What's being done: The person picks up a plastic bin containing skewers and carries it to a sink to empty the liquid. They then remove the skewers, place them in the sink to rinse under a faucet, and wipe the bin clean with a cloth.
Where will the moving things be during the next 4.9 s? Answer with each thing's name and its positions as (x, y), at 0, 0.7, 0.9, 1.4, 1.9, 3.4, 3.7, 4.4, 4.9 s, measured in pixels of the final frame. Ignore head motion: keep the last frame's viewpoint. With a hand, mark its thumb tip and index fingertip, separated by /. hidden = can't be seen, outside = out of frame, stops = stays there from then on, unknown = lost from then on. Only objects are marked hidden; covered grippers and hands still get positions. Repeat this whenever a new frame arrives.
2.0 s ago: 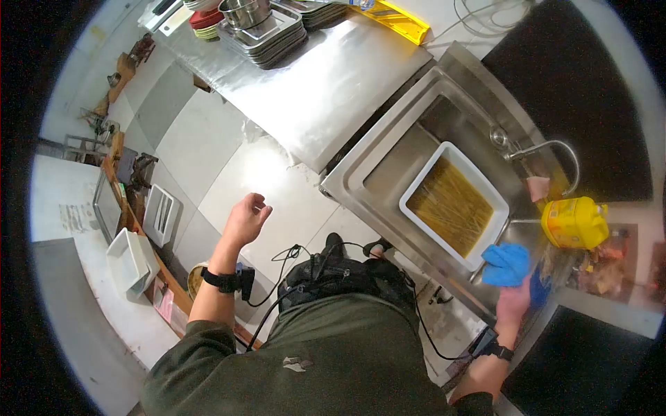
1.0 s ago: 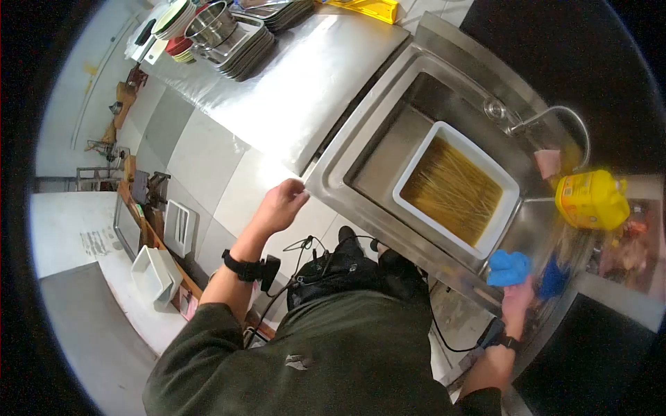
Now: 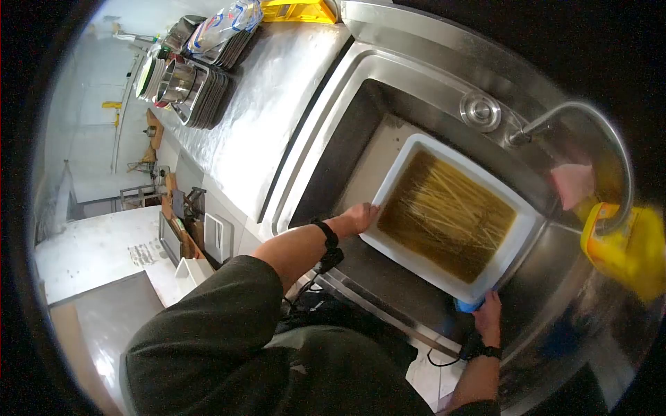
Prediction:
white plastic bin: (450, 216) (446, 221) (445, 220) (446, 225) (443, 217) (440, 217) (436, 220) (429, 242) (426, 248)
blue cloth: (468, 305) (466, 313) (467, 314) (464, 318) (469, 309) (475, 310) (482, 311) (490, 320) (495, 321)
bunch of metal skewers: (450, 214) (434, 229) (432, 227) (440, 227) (439, 221) (435, 215) (432, 216) (433, 221) (430, 221)
left hand: (377, 210)/(372, 213) (368, 212)/(367, 203) (376, 201)/(365, 209) (368, 209)/(368, 202) (370, 205)/(368, 199) (370, 200)/(366, 203) (369, 196)/(366, 199) (367, 202)/(365, 200) (368, 194)/(365, 207)
right hand: (487, 293)/(485, 286) (496, 289)/(488, 291) (499, 283)/(489, 289) (500, 287)/(492, 293) (497, 284)/(493, 288) (502, 284)/(499, 284) (511, 286)/(504, 293) (519, 286)/(515, 298) (527, 288)/(511, 296)

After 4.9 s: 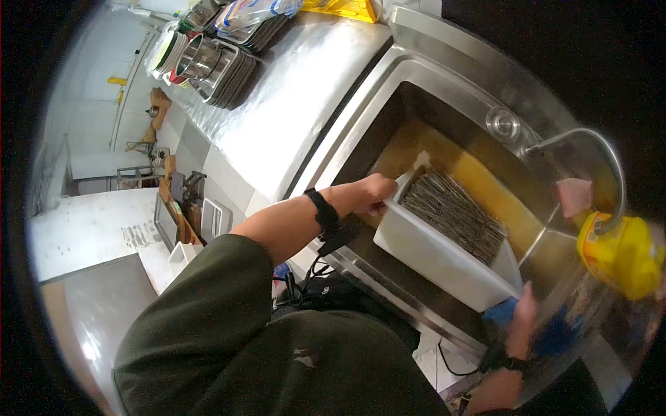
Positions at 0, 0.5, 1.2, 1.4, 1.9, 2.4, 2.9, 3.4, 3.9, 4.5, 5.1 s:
white plastic bin: (450, 239) (452, 237) (453, 235) (452, 233) (460, 223) (485, 193) (487, 192) (486, 187) (481, 189) (456, 221) (427, 277)
blue cloth: (501, 312) hidden hidden hidden hidden (529, 272) (524, 271) (529, 264) (529, 265) (512, 293) (477, 362)
bunch of metal skewers: (454, 215) (464, 205) (472, 191) (473, 188) (476, 177) hidden hidden hidden hidden hidden (456, 207)
left hand: (398, 187)/(393, 199) (400, 223)/(393, 196) (401, 211)/(397, 174) (402, 211)/(397, 173) (410, 191)/(408, 165) (445, 122)/(426, 128) (447, 119)/(426, 143) (446, 110)/(432, 135) (445, 109)/(435, 135) (426, 138)/(410, 163) (360, 213)/(359, 221)
right hand: (531, 282)/(515, 290) (505, 288)/(512, 284) (517, 285)/(522, 279) (516, 286)/(522, 280) (533, 273)/(537, 264) (562, 225)/(555, 227) (562, 220)/(553, 225) (563, 213)/(551, 221) (562, 211)/(547, 216) (540, 238)/(526, 242) (517, 329)/(501, 336)

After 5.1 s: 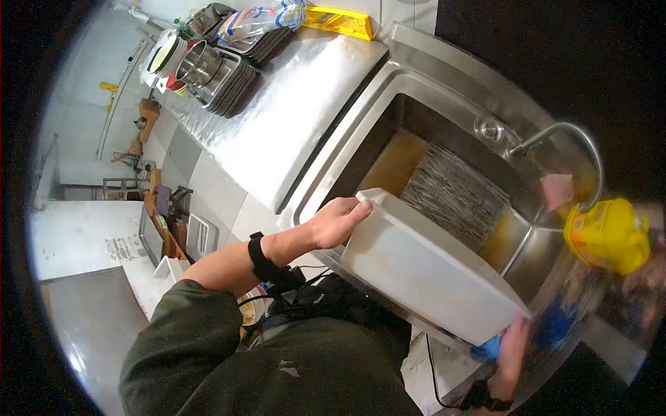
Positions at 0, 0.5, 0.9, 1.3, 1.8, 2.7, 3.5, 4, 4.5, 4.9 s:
white plastic bin: (432, 266) (453, 236) (458, 226) (459, 217) (458, 217) (456, 226) (460, 229) stops
blue cloth: (486, 349) (488, 338) (488, 326) (475, 312) (484, 332) (476, 378) (471, 383) (471, 379) stops
left hand: (371, 203)/(364, 217) (375, 203)/(385, 202) (380, 214)/(390, 206) (389, 218)/(391, 214) (392, 210)/(391, 215) (391, 235)/(387, 221) (404, 213)/(402, 215) stops
right hand: (521, 311)/(505, 322) (514, 320)/(508, 328) (510, 309)/(506, 316) (498, 297)/(494, 295) (510, 316)/(504, 314) (520, 384)/(518, 370) (514, 390)/(513, 376) (515, 386)/(513, 373) stops

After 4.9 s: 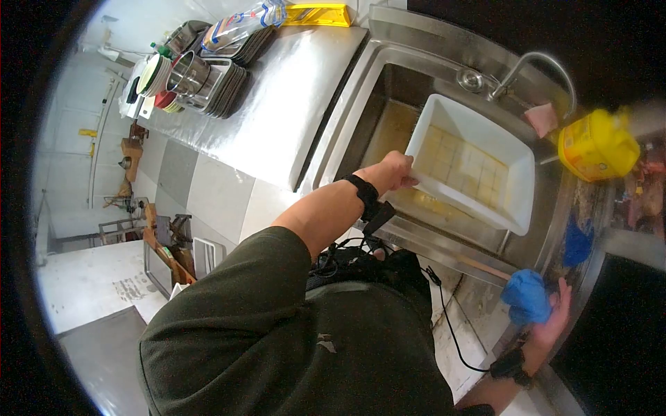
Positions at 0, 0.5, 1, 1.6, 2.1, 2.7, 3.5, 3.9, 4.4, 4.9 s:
white plastic bin: (472, 162) (473, 164) (471, 168) (469, 169) (469, 173) (469, 174) (470, 179) (473, 180) (480, 180) (443, 169)
blue cloth: (527, 296) (526, 298) (527, 296) (527, 292) (525, 285) (528, 279) (532, 261) stops
left hand: (419, 156)/(414, 166) (418, 158)/(417, 165) (411, 171)/(412, 174) (406, 172)/(408, 176) (409, 180)/(408, 192) (408, 188)/(411, 194) (409, 194)/(413, 195) (416, 194)/(404, 198) (433, 206)/(428, 205) (380, 187)/(378, 190)
right hand: (569, 290)/(558, 279) (568, 290)/(559, 280) (571, 287)/(561, 278) (571, 281)/(560, 272) (568, 274)/(557, 265) (568, 266)/(559, 260) (572, 247)/(563, 241) (568, 247)/(559, 243) (571, 253)/(562, 249) (567, 253)/(560, 251)

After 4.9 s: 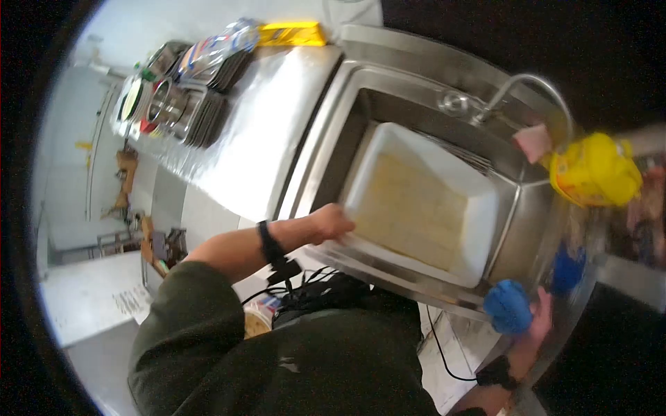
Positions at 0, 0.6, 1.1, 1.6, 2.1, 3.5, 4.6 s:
white plastic bin: (419, 205) (428, 195) (476, 199) (472, 207) (467, 209) (499, 201) (499, 201)
blue cloth: (508, 307) (506, 305) (520, 319) (511, 325) (507, 326) (520, 198) (521, 186)
left hand: (352, 229)/(350, 230) (346, 228)/(349, 221) (410, 232)/(414, 220) (422, 232)/(403, 235) (410, 228)/(411, 226) (520, 192)/(519, 192) (504, 164)/(499, 149)
right hand: (548, 296)/(541, 292) (543, 296)/(536, 295) (560, 308)/(552, 308) (556, 314)/(547, 305) (555, 319)/(546, 309) (557, 179)/(550, 175) (531, 185)/(528, 174)

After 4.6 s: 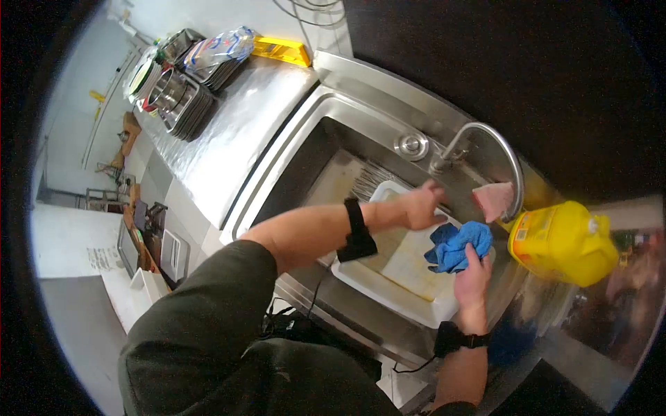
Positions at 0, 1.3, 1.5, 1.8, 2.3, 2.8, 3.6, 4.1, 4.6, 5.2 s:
blue cloth: (459, 246) (487, 245) (463, 231) (460, 222) (475, 238) (475, 232) (470, 231) (480, 231) (484, 230) (482, 237)
left hand: (444, 220)/(444, 202) (485, 220)/(500, 242) (459, 200)/(479, 226) (451, 194)/(474, 217) (468, 199)/(466, 170) (468, 188)/(469, 171) (467, 200)/(488, 219) (475, 199)/(496, 213) (487, 200)/(504, 213) (485, 212)/(505, 221)
right hand: (469, 248)/(472, 235) (575, 261)/(578, 248) (598, 245)/(599, 235) (531, 236)/(533, 227) (489, 234)/(482, 220) (492, 226)/(483, 211) (469, 242)/(472, 223) (575, 257)/(576, 247) (598, 210)/(606, 204) (609, 242)/(614, 233)

